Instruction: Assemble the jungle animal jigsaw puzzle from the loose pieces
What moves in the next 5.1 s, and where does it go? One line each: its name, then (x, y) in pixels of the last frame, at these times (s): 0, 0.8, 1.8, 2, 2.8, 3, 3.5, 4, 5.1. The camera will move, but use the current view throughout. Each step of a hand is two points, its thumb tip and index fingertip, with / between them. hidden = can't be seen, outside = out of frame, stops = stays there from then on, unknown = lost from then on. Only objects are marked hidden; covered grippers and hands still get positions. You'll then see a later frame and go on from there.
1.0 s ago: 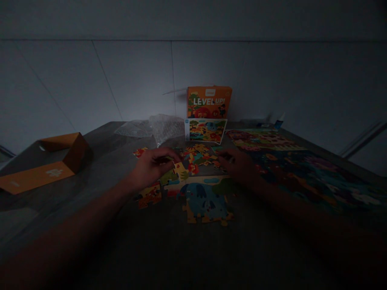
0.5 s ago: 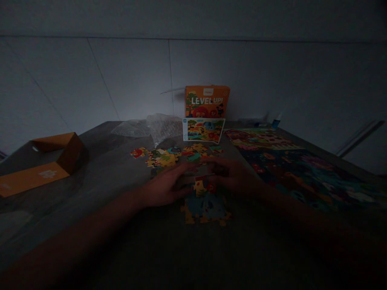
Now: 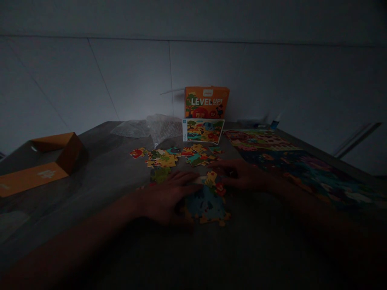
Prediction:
yellow and red puzzle piece: (215, 183) (236, 212) (233, 205) (231, 204) (227, 172) (233, 165) (227, 166) (231, 165) (231, 165)
green foliage puzzle piece: (160, 174) (160, 174) (160, 174) (160, 174) (160, 174) (160, 174) (160, 174) (162, 172) (168, 167)
left hand: (189, 232)/(203, 186) (186, 219)/(201, 182) (187, 219)/(202, 183) (187, 218)/(201, 183) (184, 223)/(204, 189) (187, 231)/(207, 197) (162, 176)/(161, 160) (163, 178)/(162, 168) (160, 173)/(170, 174)
right hand: (219, 181)/(207, 168) (239, 215)/(231, 195) (233, 205)/(239, 192) (233, 207)/(233, 190) (225, 167)/(229, 163) (232, 158)/(234, 157) (228, 160)/(230, 160) (228, 160)/(230, 161) (235, 158)/(234, 160)

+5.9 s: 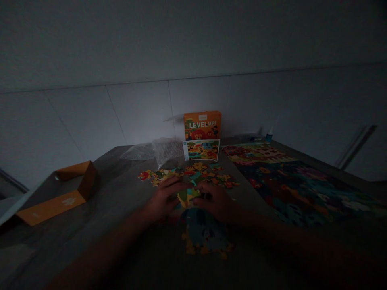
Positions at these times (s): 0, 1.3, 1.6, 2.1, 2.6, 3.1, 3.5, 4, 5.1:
green foliage puzzle piece: (189, 197) (192, 184) (191, 185) (189, 187) (197, 175) (200, 178) hidden hidden hidden
left hand: (182, 194)/(192, 189) (180, 186)/(185, 176) (182, 188)/(184, 185) (181, 192)/(182, 189) (174, 183)/(171, 176) (176, 188)/(164, 183) (176, 187)/(162, 183) (173, 192)/(160, 189) (187, 193)/(178, 170)
right hand: (193, 202)/(192, 199) (196, 180)/(196, 183) (195, 181)/(194, 181) (195, 184)/(193, 184) (204, 172)/(202, 170) (204, 174)/(204, 171) (205, 175)/(203, 171) (204, 176)/(201, 174) (196, 180)/(197, 183)

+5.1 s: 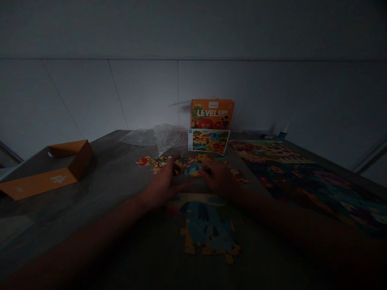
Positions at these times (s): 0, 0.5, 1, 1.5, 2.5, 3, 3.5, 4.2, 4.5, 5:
yellow monkey puzzle piece: hidden hidden hidden hidden hidden hidden hidden hidden (169, 168) (176, 175)
left hand: (190, 185)/(181, 159) (169, 169)/(164, 158) (171, 170)/(167, 166) (169, 170)/(170, 165) (167, 171)/(167, 163) (162, 172)/(164, 160) (162, 173)/(164, 160) (159, 168)/(161, 156) (171, 164)/(172, 159) (175, 167)/(177, 167)
right hand: (201, 170)/(201, 175) (205, 165)/(206, 170) (205, 165)/(204, 169) (204, 167)/(204, 171) (203, 167)/(203, 172) (204, 167)/(203, 172) (203, 168)/(202, 172) (204, 167)/(203, 171) (204, 167)/(204, 169) (205, 170)/(203, 163)

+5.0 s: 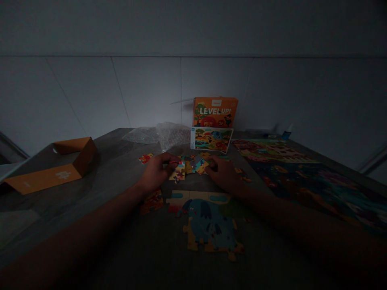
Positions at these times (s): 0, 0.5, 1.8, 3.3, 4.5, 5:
yellow monkey puzzle piece: (178, 172) (184, 178) (177, 234) (179, 238) stops
left hand: (177, 165)/(179, 165) (183, 169)/(185, 168) (181, 220)/(188, 215) (176, 223)/(188, 219) (182, 215)/(187, 211) (181, 176)/(179, 162)
right hand: (207, 169)/(205, 162) (208, 168)/(205, 163) (197, 195)/(197, 198) (197, 195)/(196, 197) (197, 195)/(198, 198) (200, 174)/(198, 172)

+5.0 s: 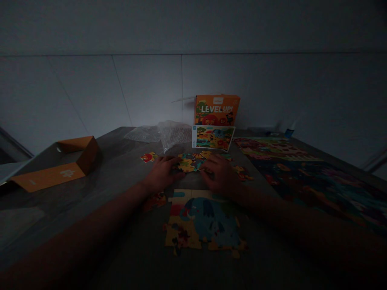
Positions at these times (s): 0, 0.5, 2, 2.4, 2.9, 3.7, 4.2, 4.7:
yellow and green puzzle piece: (187, 166) (188, 165) (188, 170) (189, 170) (185, 174) (178, 180) stops
left hand: (183, 174)/(181, 160) (180, 171)/(181, 165) (166, 164)/(171, 159) (183, 174)/(185, 166) (189, 184)/(187, 167) (178, 172)/(178, 168) (182, 173)/(183, 163) (182, 173)/(183, 165)
right hand: (201, 172)/(199, 170) (199, 174)/(198, 165) (197, 178)/(196, 173) (198, 178)/(196, 175) (198, 183)/(192, 183) (199, 179)/(192, 172) (200, 183)/(192, 169) (200, 180)/(194, 169)

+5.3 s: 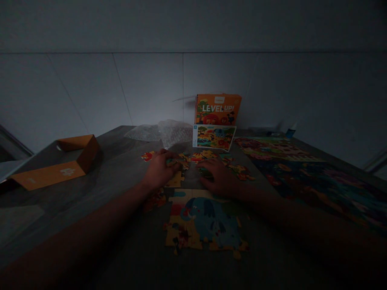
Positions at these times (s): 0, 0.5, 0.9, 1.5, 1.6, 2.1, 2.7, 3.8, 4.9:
left hand: (178, 163)/(179, 160) (168, 163)/(166, 160) (183, 172)/(179, 161) (177, 172)/(173, 162) (178, 172)/(172, 162) (181, 174)/(176, 166) (182, 174)/(182, 167) (184, 178)/(184, 167) (185, 173)/(186, 164)

